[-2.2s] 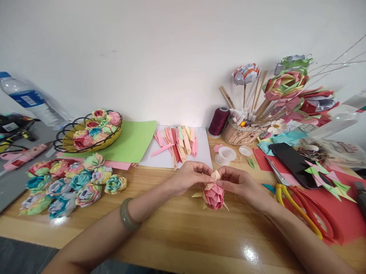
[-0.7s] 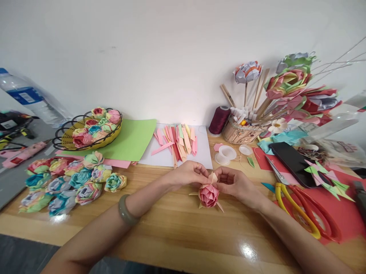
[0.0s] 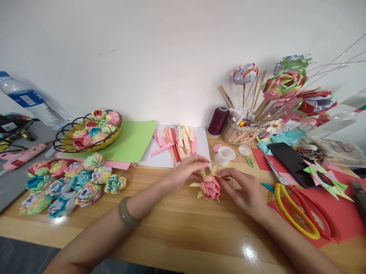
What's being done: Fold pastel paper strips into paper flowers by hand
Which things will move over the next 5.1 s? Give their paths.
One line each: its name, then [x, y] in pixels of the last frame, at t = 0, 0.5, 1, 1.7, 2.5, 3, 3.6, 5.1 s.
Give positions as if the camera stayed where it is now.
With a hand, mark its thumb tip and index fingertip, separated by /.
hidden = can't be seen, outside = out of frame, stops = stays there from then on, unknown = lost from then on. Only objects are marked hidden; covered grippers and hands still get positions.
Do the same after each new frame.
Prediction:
pink and yellow paper flower: [210, 186] [211, 171] [210, 173] [213, 175] [217, 184] [218, 183] [219, 179] [218, 177]
left hand: [211, 167]/[211, 167] [224, 187]/[216, 164] [221, 185]/[212, 169] [227, 189]/[214, 171] [220, 172]/[222, 171] [216, 176]/[220, 167] [215, 177]/[221, 174] [216, 178]/[220, 178]
right hand: [219, 179]/[216, 180] [222, 173]/[222, 180] [216, 175]/[219, 183] [221, 176]/[225, 183] [221, 170]/[216, 168] [223, 173]/[223, 171] [222, 174]/[226, 173] [221, 181]/[223, 177]

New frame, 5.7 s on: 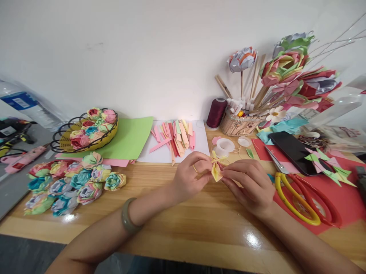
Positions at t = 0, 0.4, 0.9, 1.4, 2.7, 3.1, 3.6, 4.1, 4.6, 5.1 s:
pink and yellow paper flower: [217, 167] [217, 168] [216, 172] [215, 184] [211, 187] [210, 185] [221, 174] [216, 169] [215, 167] [211, 163]
left hand: [215, 173]/[216, 172] [216, 173]/[216, 171] [216, 172]/[216, 177] [215, 171]/[212, 168] [212, 174]/[209, 169] [209, 174]/[208, 171] [220, 181]/[225, 162] [223, 173]/[224, 152] [217, 163]/[224, 154] [209, 154]/[216, 155]
right hand: [222, 175]/[220, 175] [222, 175]/[220, 175] [221, 176]/[219, 177] [215, 172]/[216, 172] [210, 175]/[216, 176] [213, 174]/[216, 177] [230, 166]/[228, 172] [228, 169]/[229, 171] [216, 166]/[217, 173] [214, 167]/[219, 175]

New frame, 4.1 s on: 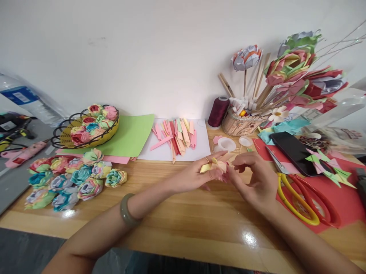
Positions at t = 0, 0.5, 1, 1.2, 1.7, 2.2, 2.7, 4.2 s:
pink and yellow paper flower: [217, 168] [216, 166] [212, 162] [212, 162] [218, 171] [218, 171] [219, 170] [217, 183]
left hand: [224, 171]/[225, 151] [219, 162]/[225, 153] [211, 153]/[218, 154] [209, 151]/[216, 151] [212, 155]/[219, 162] [218, 166]/[221, 159] [215, 165]/[220, 162] [215, 171]/[213, 172]
right hand: [229, 168]/[230, 170] [218, 165]/[218, 172] [215, 166]/[220, 174] [217, 167]/[221, 176] [223, 159]/[219, 158] [222, 166]/[218, 156] [223, 165]/[220, 157] [217, 171]/[215, 171]

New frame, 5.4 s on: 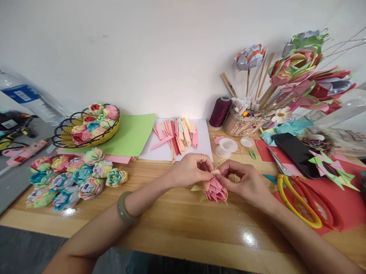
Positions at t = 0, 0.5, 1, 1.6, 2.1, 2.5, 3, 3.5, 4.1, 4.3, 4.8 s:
pink and yellow paper flower: [215, 187] [214, 181] [211, 163] [213, 165] [214, 165] [218, 161] [217, 175] [213, 177] [218, 182] stops
left hand: [214, 177]/[212, 174] [216, 163]/[216, 164] [220, 172]/[223, 156] [222, 174]/[223, 160] [225, 172]/[222, 156] [215, 159]/[217, 152] [215, 156]/[217, 165] [216, 166]/[213, 167] [220, 168]/[214, 169] [223, 170]/[215, 173] [221, 171]/[213, 170]
right hand: [214, 175]/[219, 179] [226, 173]/[223, 177] [226, 164]/[224, 168] [220, 165]/[222, 175] [222, 165]/[226, 174] [232, 158]/[225, 153] [223, 164]/[220, 169] [219, 167]/[220, 174] [219, 168]/[219, 174] [219, 168]/[221, 175] [220, 172]/[218, 173]

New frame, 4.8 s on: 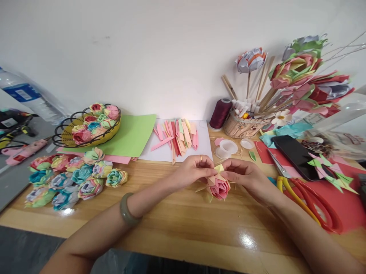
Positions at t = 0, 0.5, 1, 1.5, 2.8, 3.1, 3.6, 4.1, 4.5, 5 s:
pink and yellow paper flower: [218, 186] [218, 188] [215, 186] [215, 183] [212, 169] [213, 171] [217, 171] [222, 172] [220, 177] [225, 189]
left hand: [222, 172]/[214, 172] [218, 176]/[213, 173] [212, 175]/[210, 175] [215, 170]/[214, 168] [217, 172]/[210, 165] [210, 168]/[213, 163] [228, 187]/[215, 165] [210, 160]/[223, 156] [222, 170]/[229, 169] [224, 177]/[222, 175]
right hand: [221, 173]/[219, 174] [218, 178]/[221, 177] [216, 176]/[219, 176] [221, 173]/[220, 175] [221, 168]/[223, 174] [221, 174]/[225, 176] [231, 166]/[226, 155] [228, 162]/[224, 156] [224, 168]/[219, 161] [223, 175]/[226, 175]

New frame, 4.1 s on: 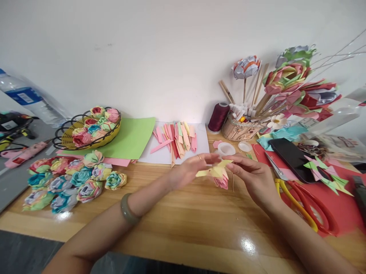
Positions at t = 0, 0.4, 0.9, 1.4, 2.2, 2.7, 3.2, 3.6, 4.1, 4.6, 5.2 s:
pink and yellow paper flower: [219, 174] [218, 179] [222, 192] [216, 191] [212, 186] [212, 171] [209, 173] [210, 175] [211, 177] [211, 172] [222, 175]
left hand: [207, 163]/[220, 159] [220, 172]/[226, 171] [221, 179]/[219, 177] [218, 179]/[213, 173] [211, 172]/[210, 172] [224, 189]/[217, 161] [215, 179]/[209, 168] [221, 185]/[213, 170] [219, 187]/[214, 159] [224, 190]/[213, 151] [219, 182]/[222, 165]
right hand: [226, 165]/[222, 159] [221, 170]/[216, 164] [220, 178]/[224, 178] [217, 178]/[218, 177] [219, 176]/[216, 177] [224, 173]/[224, 173] [215, 173]/[217, 178] [216, 174]/[218, 180] [221, 179]/[217, 175] [220, 175]/[221, 169] [227, 164]/[221, 159]

